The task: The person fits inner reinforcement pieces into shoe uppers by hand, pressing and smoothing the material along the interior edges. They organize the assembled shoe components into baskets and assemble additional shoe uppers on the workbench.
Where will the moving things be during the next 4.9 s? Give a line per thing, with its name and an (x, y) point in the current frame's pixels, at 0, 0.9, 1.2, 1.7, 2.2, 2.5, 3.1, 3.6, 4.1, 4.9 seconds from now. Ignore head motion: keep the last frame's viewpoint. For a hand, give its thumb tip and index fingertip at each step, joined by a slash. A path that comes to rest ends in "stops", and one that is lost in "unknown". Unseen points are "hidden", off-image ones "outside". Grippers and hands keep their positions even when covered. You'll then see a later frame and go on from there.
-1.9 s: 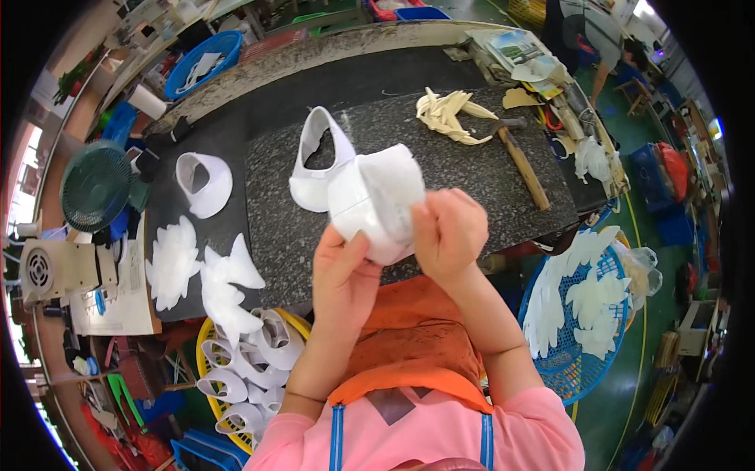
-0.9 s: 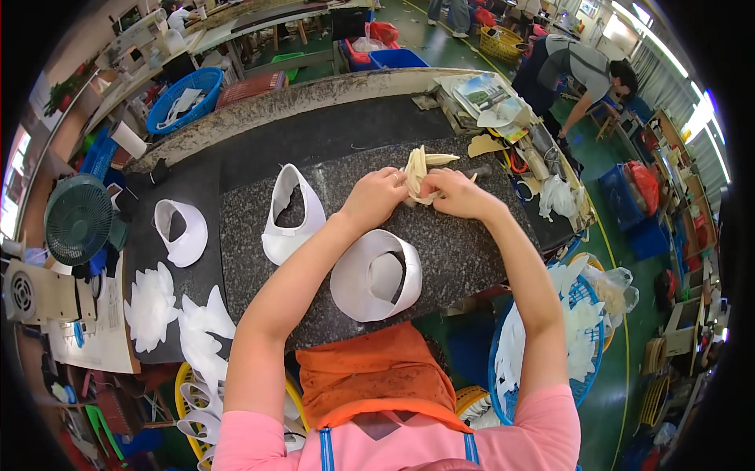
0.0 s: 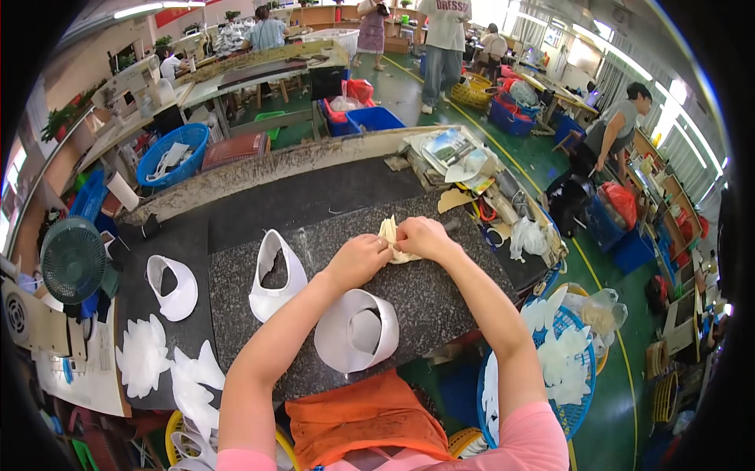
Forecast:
bundle of cream strips: (393, 240) (397, 227) (397, 224) (397, 229) (397, 223) (397, 231) (398, 226) (400, 231) (398, 227) (398, 234)
single cream reinforcement strip: hidden hidden hidden hidden (419, 208) (425, 215) (437, 209) (433, 214) (432, 218) (441, 213)
left hand: (383, 261)/(383, 256) (381, 256)/(385, 251) (379, 253)/(385, 249) (381, 258)/(386, 254) (384, 256)/(385, 246) (382, 260)/(380, 251) (381, 254)/(380, 246) (387, 262)/(379, 250) (412, 262)/(415, 242) (416, 228)/(417, 227)
right hand: (402, 246)/(404, 244) (398, 233)/(402, 231) (401, 227)/(404, 227) (397, 230)/(405, 229) (419, 189)/(419, 193) (431, 191)/(426, 194) (452, 192)/(443, 192) (445, 191)/(440, 195) (439, 195)/(436, 198) (452, 192)/(444, 193)

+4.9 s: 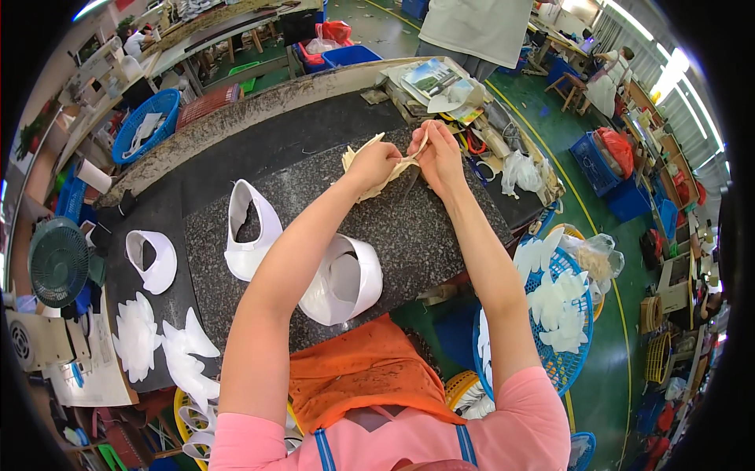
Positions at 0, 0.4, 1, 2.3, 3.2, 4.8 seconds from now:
single cream reinforcement strip: (421, 145) (450, 133) (404, 180) (412, 230) (376, 257) hidden
left hand: (396, 163)/(398, 162) (394, 145)/(395, 140) (387, 184)/(390, 181) (363, 312)/(362, 299) (352, 313)/(348, 289) (360, 319)/(361, 296)
right hand: (432, 122)/(423, 124) (458, 129)/(450, 131) (401, 198)/(398, 182) (416, 233)/(401, 228) (383, 264)/(375, 266) (390, 275)/(381, 270)

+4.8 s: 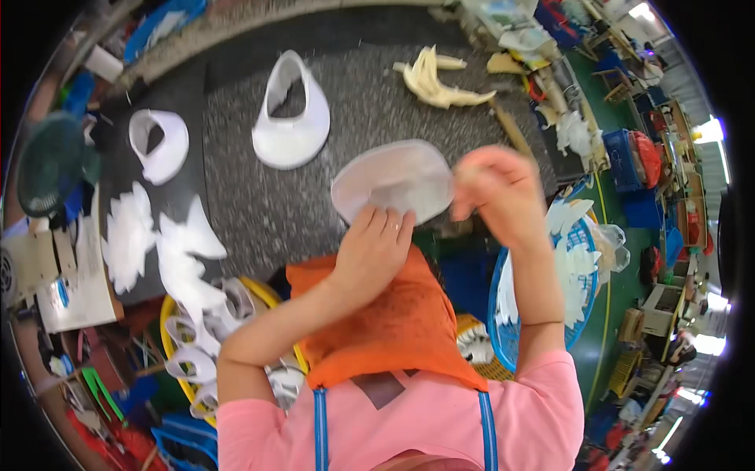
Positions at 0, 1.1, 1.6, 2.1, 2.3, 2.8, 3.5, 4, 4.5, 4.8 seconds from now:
white shoe upper: (392, 184) (401, 184) (408, 186) (414, 181) (414, 181) (413, 178) (424, 179) (424, 178) (428, 177) (418, 181)
single cream reinforcement strip: hidden hidden (407, 208) (410, 202) (410, 203) hidden hidden (426, 190) (432, 191) hidden
left hand: (397, 236)/(403, 211) (401, 245)/(407, 220) (409, 245)/(410, 231) (414, 241)/(414, 223) (413, 243)/(414, 223) (414, 236)/(414, 212) (422, 235)/(422, 209) (425, 235)/(433, 206) (432, 236)/(433, 215) (431, 233)/(430, 212)
right hand: (465, 184)/(454, 178) (405, 206)/(410, 205) (420, 201)/(429, 201) (420, 200)/(423, 194) (420, 197)/(422, 193) (425, 198)/(433, 195) (441, 191)/(448, 188) (446, 198)/(443, 181) (444, 197)/(446, 179) (430, 198)/(437, 191)

